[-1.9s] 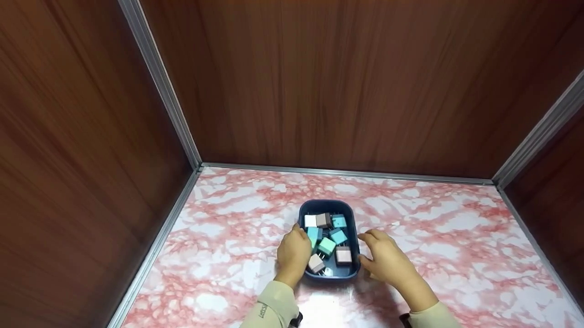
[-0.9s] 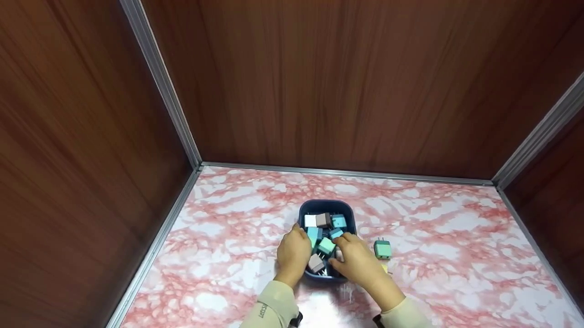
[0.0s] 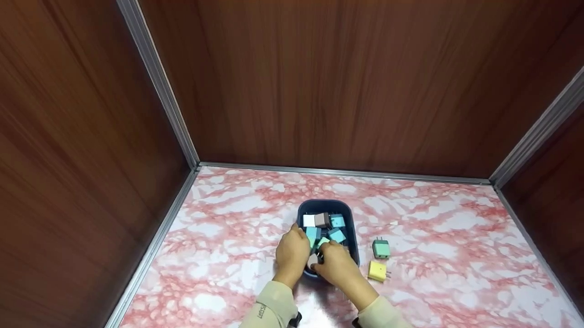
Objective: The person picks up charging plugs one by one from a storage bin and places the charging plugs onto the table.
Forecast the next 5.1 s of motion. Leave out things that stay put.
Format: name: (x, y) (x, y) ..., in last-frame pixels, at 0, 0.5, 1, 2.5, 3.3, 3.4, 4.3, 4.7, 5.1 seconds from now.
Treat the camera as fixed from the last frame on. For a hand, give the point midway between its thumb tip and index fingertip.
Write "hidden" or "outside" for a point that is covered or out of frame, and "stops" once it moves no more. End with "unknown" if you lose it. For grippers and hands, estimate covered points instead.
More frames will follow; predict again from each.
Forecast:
pink charging plug: (313, 261) (312, 260) (312, 260) (311, 260) (315, 257) (317, 256) (325, 254) (329, 254) (335, 253)
right hand: (321, 258) (319, 261) (317, 260) (319, 259) (324, 261) (326, 261) (335, 258) (338, 258) (341, 256)

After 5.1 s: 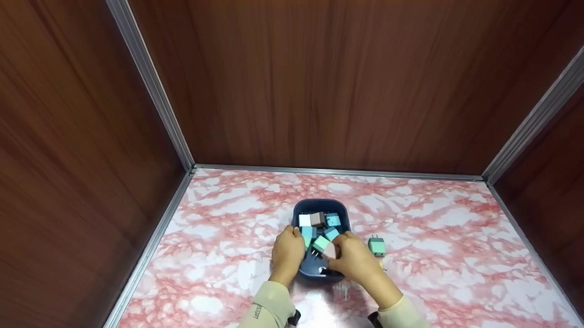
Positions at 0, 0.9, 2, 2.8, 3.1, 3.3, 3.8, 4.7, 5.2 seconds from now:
pink charging plug: (330, 251) (352, 252) (381, 256) (396, 262) (399, 264) (400, 266) (403, 269) (407, 273) (407, 273)
right hand: (337, 255) (357, 252) (384, 255) (399, 262) (402, 265) (403, 268) (406, 268) (408, 260) (398, 242)

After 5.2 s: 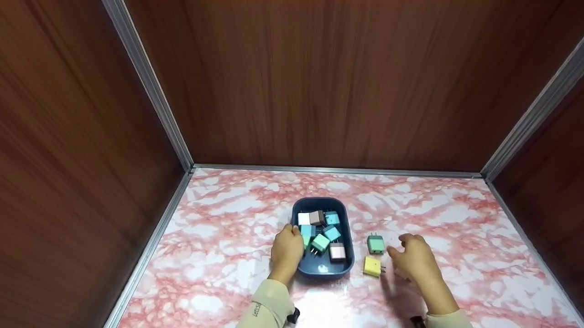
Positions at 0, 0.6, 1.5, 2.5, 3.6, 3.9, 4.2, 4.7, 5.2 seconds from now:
right hand: (397, 240) (370, 238) (336, 246) (331, 247) (336, 247) (333, 251) stops

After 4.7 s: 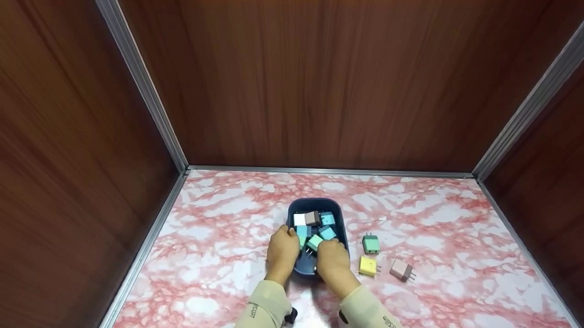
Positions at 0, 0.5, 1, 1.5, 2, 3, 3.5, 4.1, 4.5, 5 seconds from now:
pink charging plug: hidden hidden (325, 252) (326, 249) (333, 248) (366, 248) (382, 250) (397, 248) (406, 247) (412, 249)
right hand: (330, 250) (330, 251) (331, 255) (330, 252) (336, 248) (371, 247) (382, 249) (396, 247) (404, 245) (413, 249)

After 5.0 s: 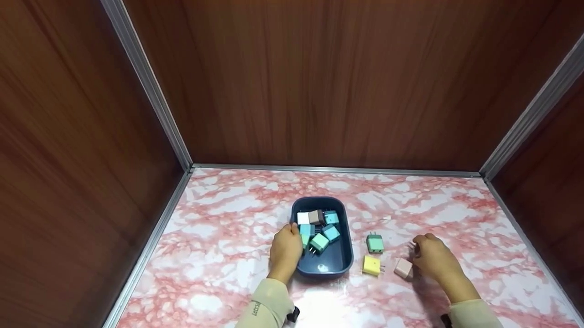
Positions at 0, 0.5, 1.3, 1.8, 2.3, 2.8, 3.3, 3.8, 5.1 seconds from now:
right hand: (418, 248) (421, 252) (419, 255) (420, 256) (421, 252) (416, 235) (397, 225) (367, 223) (333, 236)

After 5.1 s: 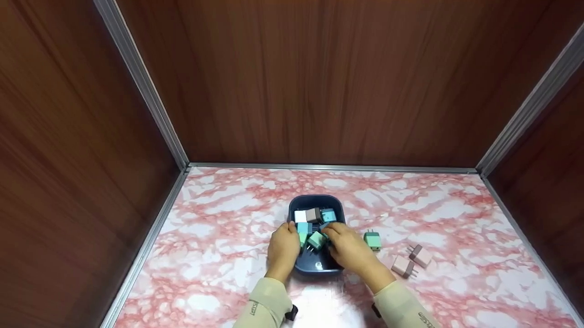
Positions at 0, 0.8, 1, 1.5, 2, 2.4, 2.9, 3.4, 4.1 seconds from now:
right hand: (330, 234) (323, 240) (322, 238) (319, 237) stops

